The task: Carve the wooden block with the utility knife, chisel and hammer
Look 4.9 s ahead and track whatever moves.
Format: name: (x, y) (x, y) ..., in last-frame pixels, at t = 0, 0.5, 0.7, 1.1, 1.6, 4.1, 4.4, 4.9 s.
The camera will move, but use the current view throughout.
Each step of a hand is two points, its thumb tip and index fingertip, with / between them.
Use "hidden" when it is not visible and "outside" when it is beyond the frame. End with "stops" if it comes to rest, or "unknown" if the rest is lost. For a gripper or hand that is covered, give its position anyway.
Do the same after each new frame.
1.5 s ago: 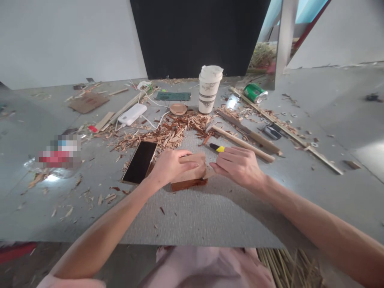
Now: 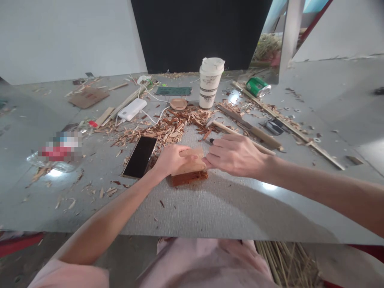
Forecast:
wooden-handled hammer: (235, 134) (235, 134) (235, 134) (235, 134) (250, 128) (273, 109) (240, 128) (244, 133)
small wooden-handled chisel: (205, 160) (201, 156) (201, 155) (206, 151) (200, 156) (204, 162) (202, 157) (199, 158)
wooden block with bark edge: (189, 169) (189, 169) (189, 168) (193, 178) (193, 178) (193, 178) (192, 170) (187, 162)
left hand: (198, 157)/(189, 160) (196, 156)/(191, 157) (195, 157)/(190, 157) (213, 159)/(205, 162) (206, 161)/(201, 164) (209, 167)/(199, 170) (203, 183)/(196, 156) (196, 158)/(187, 150)
right hand: (205, 159)/(217, 162) (194, 157)/(206, 156) (195, 154)/(205, 154) (230, 113)/(227, 119) (254, 132)/(257, 139) (276, 123)/(283, 134) (246, 131)/(246, 131) (222, 137)/(226, 160)

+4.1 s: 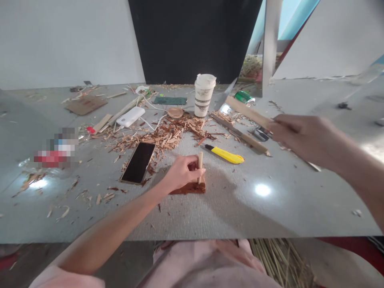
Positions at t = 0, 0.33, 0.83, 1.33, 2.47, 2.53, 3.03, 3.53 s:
wooden-handled hammer: (257, 118) (231, 134) (235, 138) stops
small wooden-handled chisel: (200, 165) (198, 161) (196, 161) (204, 151) (197, 158) (198, 158) (198, 159) (196, 161)
wooden block with bark edge: (190, 184) (189, 174) (185, 165) (199, 148) (186, 164) stops
left hand: (205, 169)/(196, 173) (200, 185)/(193, 160) (193, 161)/(185, 154) (203, 169)/(190, 135) (194, 163)/(189, 147) (192, 161)/(186, 146) (194, 161)/(193, 151) (196, 164)/(183, 146)
right hand: (260, 130)/(267, 139) (237, 137)/(237, 137) (216, 142)/(220, 163) (204, 154)/(209, 165) (200, 158)/(203, 167) (200, 157)/(203, 166) (199, 160)/(204, 170) (201, 163)/(200, 175)

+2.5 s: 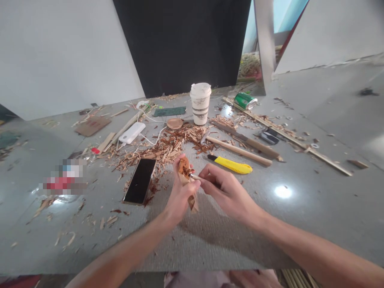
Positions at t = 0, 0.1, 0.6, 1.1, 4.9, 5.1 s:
small wooden-handled chisel: (196, 178) (196, 178) (197, 179) (195, 181) (220, 148) (225, 146)
right hand: (198, 178)/(203, 187) (198, 177)/(203, 187) (198, 180)/(205, 191) (199, 184)/(201, 197) (203, 147)/(205, 157) (208, 143)/(213, 153)

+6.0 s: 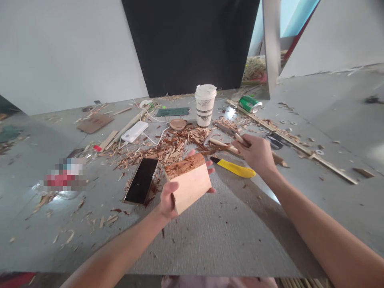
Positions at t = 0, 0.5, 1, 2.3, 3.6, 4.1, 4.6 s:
small wooden-handled chisel: (240, 139) (242, 140) hidden hidden (220, 171) (217, 173) (223, 172)
wooden block with bark edge: (189, 182) (192, 178) (158, 159) (110, 191) (196, 190) (191, 184) (195, 190)
left hand: (182, 182)/(196, 152) (208, 196)/(202, 160) (165, 154)/(163, 134) (104, 192)/(116, 165) (198, 186)/(192, 165) (203, 192)/(191, 166) (200, 188)/(205, 176)
right hand: (234, 142)/(245, 151) (235, 143)/(252, 152) (202, 214)/(207, 218) (217, 252)/(219, 260) (214, 173)/(217, 178) (219, 178)/(221, 178) (215, 177)/(219, 162)

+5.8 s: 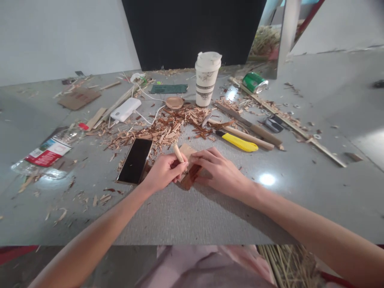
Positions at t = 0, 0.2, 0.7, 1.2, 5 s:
wooden-handled hammer: (241, 134) (241, 134) (239, 134) (245, 125) hidden
left hand: (188, 164)/(184, 168) (189, 165)/(183, 172) (188, 165)/(180, 175) (187, 165)/(181, 174) (182, 156)/(183, 169)
right hand: (195, 178)/(188, 166) (205, 161)/(202, 155) (244, 136)/(244, 139) (248, 124)/(252, 131) unknown

